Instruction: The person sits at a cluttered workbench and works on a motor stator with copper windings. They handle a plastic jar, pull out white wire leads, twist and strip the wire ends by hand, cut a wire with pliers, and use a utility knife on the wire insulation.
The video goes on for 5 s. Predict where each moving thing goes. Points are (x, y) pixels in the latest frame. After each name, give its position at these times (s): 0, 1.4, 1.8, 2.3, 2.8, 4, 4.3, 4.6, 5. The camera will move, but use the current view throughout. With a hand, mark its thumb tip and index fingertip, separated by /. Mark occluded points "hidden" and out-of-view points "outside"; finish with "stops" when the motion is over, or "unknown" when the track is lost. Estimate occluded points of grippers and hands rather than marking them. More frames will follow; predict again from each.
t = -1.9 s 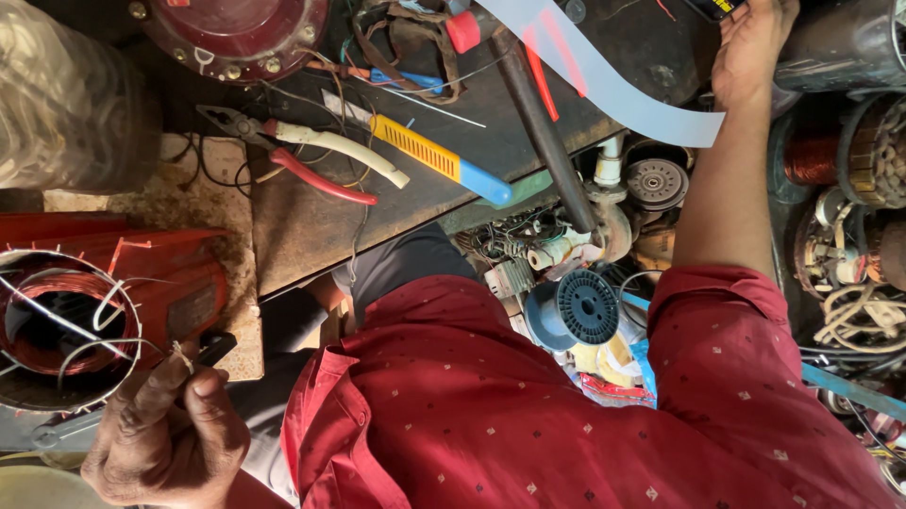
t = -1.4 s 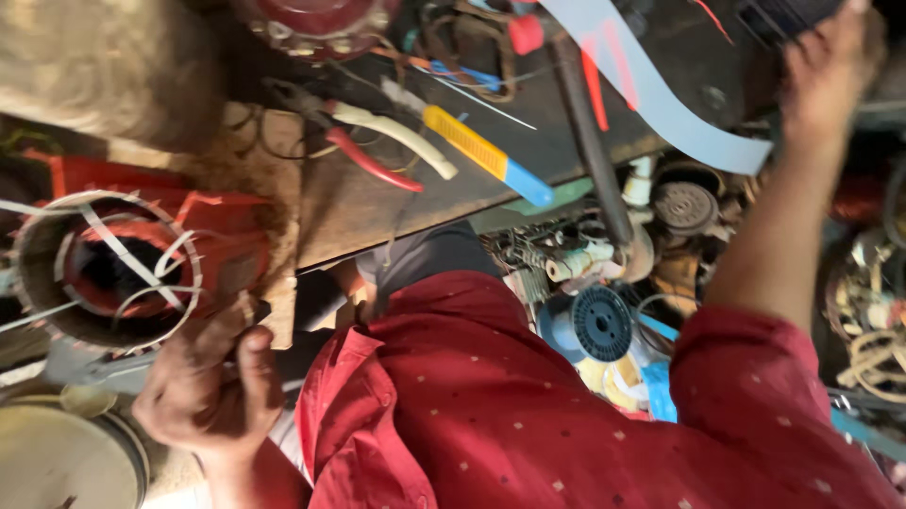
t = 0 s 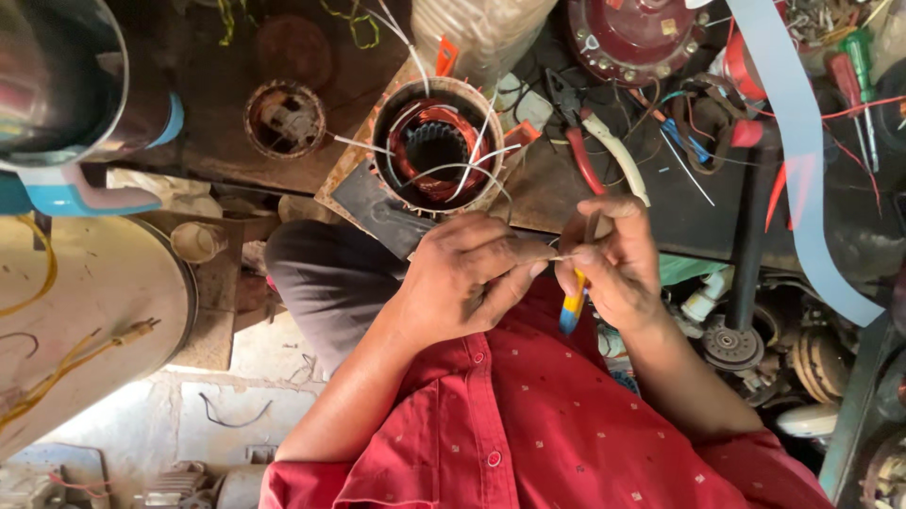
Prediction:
yellow and blue utility knife: (575, 294) (570, 284) (636, 298) (598, 302) (605, 306) (573, 289) (613, 279) (562, 278) (590, 296)
grey insulated lead wire: (488, 175) (499, 169) (492, 163) stops
left hand: (530, 271)/(544, 251) (542, 248)/(557, 225) (539, 224)/(549, 212) (537, 235)/(551, 209) (537, 240)/(546, 216) (540, 233)/(535, 223) (531, 225)/(526, 229) stops
right hand: (585, 256)/(583, 204) (555, 253)/(547, 205) (672, 232)/(633, 232) (593, 260)/(562, 220) (616, 247)/(599, 228) (574, 256)/(561, 226) (631, 234)/(630, 226) (564, 250)/(552, 221) (609, 260)/(600, 232)

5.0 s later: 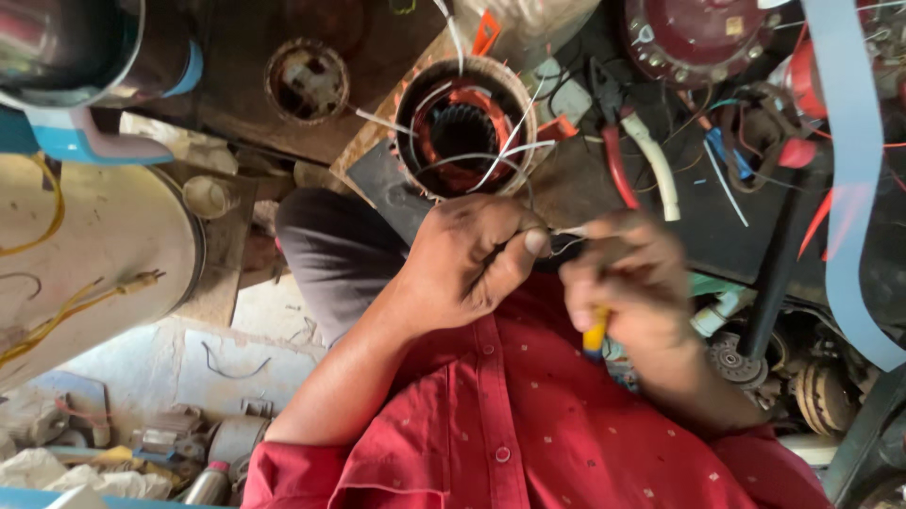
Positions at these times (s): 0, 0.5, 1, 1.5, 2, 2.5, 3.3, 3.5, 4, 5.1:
yellow and blue utility knife: (596, 325) (629, 307) (566, 282) (736, 166) (692, 245) stops
grey insulated lead wire: (510, 164) (507, 161) (504, 157) (496, 151) (433, 165) (488, 175) (575, 191) (578, 178) (578, 114) (556, 191)
white-sleeved copper wire lead: (503, 150) (503, 150) (503, 150) (503, 150) (501, 138) (495, 176) (488, 225) stops
left hand: (538, 238)/(535, 245) (541, 243)/(538, 243) (542, 248)/(533, 248) (526, 254)/(520, 236) (424, 194)/(428, 188) (468, 164)/(471, 146) (528, 237)/(527, 208) (551, 216)/(551, 184) (488, 98)/(506, 89) (439, 155)/(423, 142)
right hand: (622, 285)/(616, 254) (699, 278)/(706, 227) (563, 245)/(592, 197) (699, 136)/(730, 120) (508, 127)/(524, 107) (480, 258)/(475, 261) (584, 189)/(637, 146) (607, 163)/(681, 112) (618, 116)/(689, 72) (626, 207)/(686, 117)

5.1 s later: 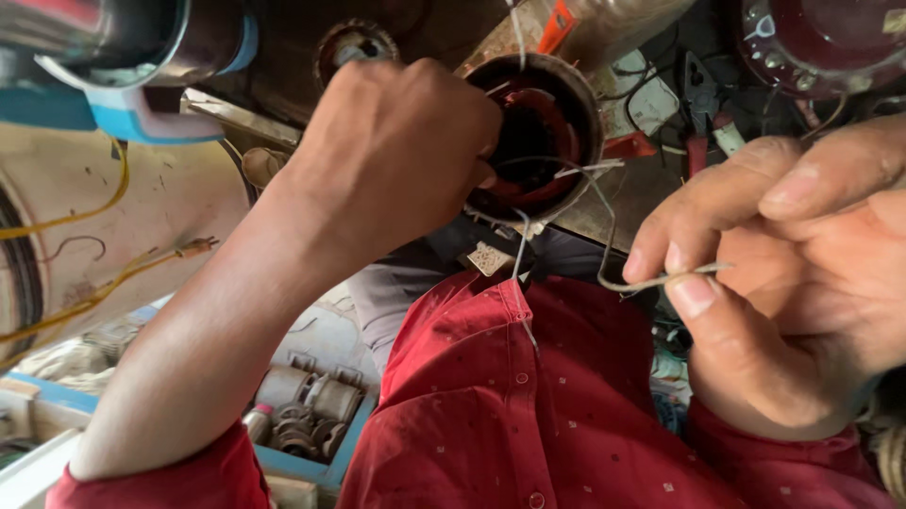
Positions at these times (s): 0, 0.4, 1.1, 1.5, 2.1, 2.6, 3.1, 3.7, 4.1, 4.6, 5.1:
grey insulated lead wire: (610, 240) (640, 201) (610, 234) (652, 218) (656, 183) (659, 158) (616, 239) (595, 241) (607, 212) (613, 209) (608, 256)
left hand: (478, 169)/(460, 153) (488, 150)/(489, 153) (462, 185)/(454, 166) (384, 195)/(382, 171) (467, 163)/(461, 152) (418, 177)/(431, 180) (497, 367)/(496, 317) (579, 255)/(575, 236) (582, 240)/(581, 217) (585, 237)/(582, 217) (570, 257)/(587, 238)
right hand: (702, 270)/(816, 177) (737, 262)/(848, 111) (736, 239)/(844, 109) (735, 188)/(802, 82) unknown

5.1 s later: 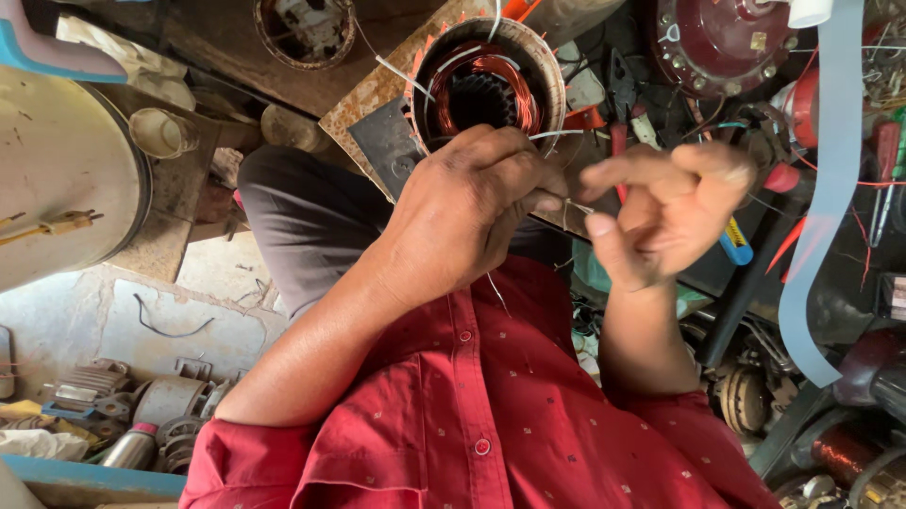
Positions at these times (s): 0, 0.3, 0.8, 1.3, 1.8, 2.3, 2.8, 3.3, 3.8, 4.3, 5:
grey insulated lead wire: (569, 202) (562, 204) (564, 233) (541, 258) (547, 250) (549, 247) (572, 244) (471, 145) (437, 151) (528, 237) (482, 142)
white-sleeved copper wire lead: (558, 133) (558, 133) (558, 133) (558, 133) (558, 133) (558, 133) (558, 133) (558, 133) (558, 133) (558, 133) (551, 199)
left hand: (535, 205)/(553, 186) (546, 210)/(551, 195) (535, 226)/(551, 218) (524, 256)/(525, 242) (532, 245)/(534, 231) (531, 247)/(532, 233) (549, 237)/(549, 220) (538, 242)/(546, 217) (471, 218)/(482, 213) (494, 228)/(519, 222) (517, 250)/(521, 238)
right hand: (605, 201)/(712, 144) (575, 205)/(672, 170) (653, 141)/(673, 124) outside outside/(330, 14) (491, 17)/outside (586, 252)/(595, 231) (572, 264)/(578, 250) (545, 256)/(531, 240) (573, 176)/(595, 146) (577, 238)/(589, 231)

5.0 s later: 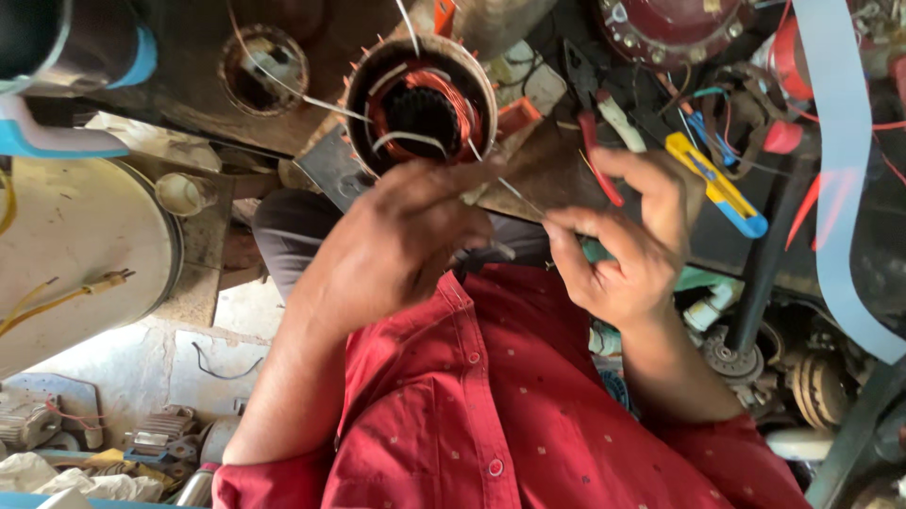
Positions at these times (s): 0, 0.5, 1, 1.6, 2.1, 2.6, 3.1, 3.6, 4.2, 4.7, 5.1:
grey insulated lead wire: (418, 139) (412, 119) (413, 111) (414, 110) (415, 106) (416, 102) (417, 99) (416, 97) stops
white-sleeved copper wire lead: (507, 185) (510, 163) (525, 178) (518, 179) (535, 202) (547, 194) (542, 181) (522, 226) (540, 191) (539, 201) (528, 187)
left hand: (476, 243)/(475, 228) (475, 211)/(481, 183) (493, 192)/(503, 167) (493, 202)/(500, 181) (506, 195)/(515, 157) (505, 206)/(518, 178) (489, 212)/(513, 178) (492, 210)/(510, 181) (500, 186)/(517, 161) (488, 197)/(525, 172) (486, 197)/(502, 177)
right hand: (551, 222)/(560, 213) (665, 238)/(682, 231) (549, 298)/(589, 251) (542, 215)/(574, 198) (567, 206)/(580, 205) (582, 195)/(594, 191) (574, 170)/(585, 165) (546, 221)/(553, 215) (560, 198)/(581, 190) (554, 202)/(574, 194) (550, 182)/(568, 175)

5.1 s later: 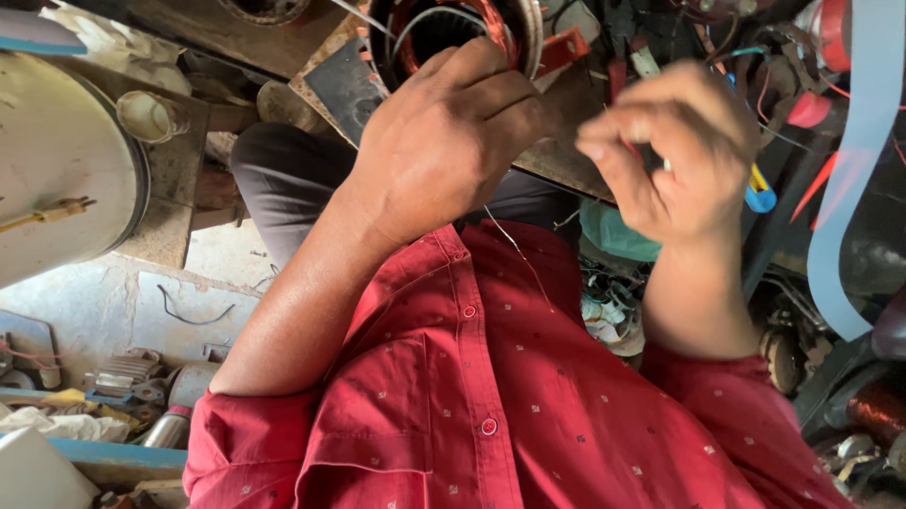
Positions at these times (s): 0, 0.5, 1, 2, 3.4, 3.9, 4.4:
white-sleeved copper wire lead: (569, 134) hidden hidden (575, 121) (579, 104) (576, 112) (574, 123)
left hand: (515, 143)/(536, 123) (516, 154)/(536, 124) (513, 155)/(536, 127) (543, 144)/(563, 103) (540, 133)/(542, 114) (546, 129)/(545, 111) (527, 139)/(540, 120)
right hand: (584, 133)/(604, 127) (585, 161)/(594, 157) (582, 128)/(594, 119) (602, 109)/(614, 97) (611, 153)/(653, 111) (560, 148)/(574, 137) (586, 189)/(622, 157)

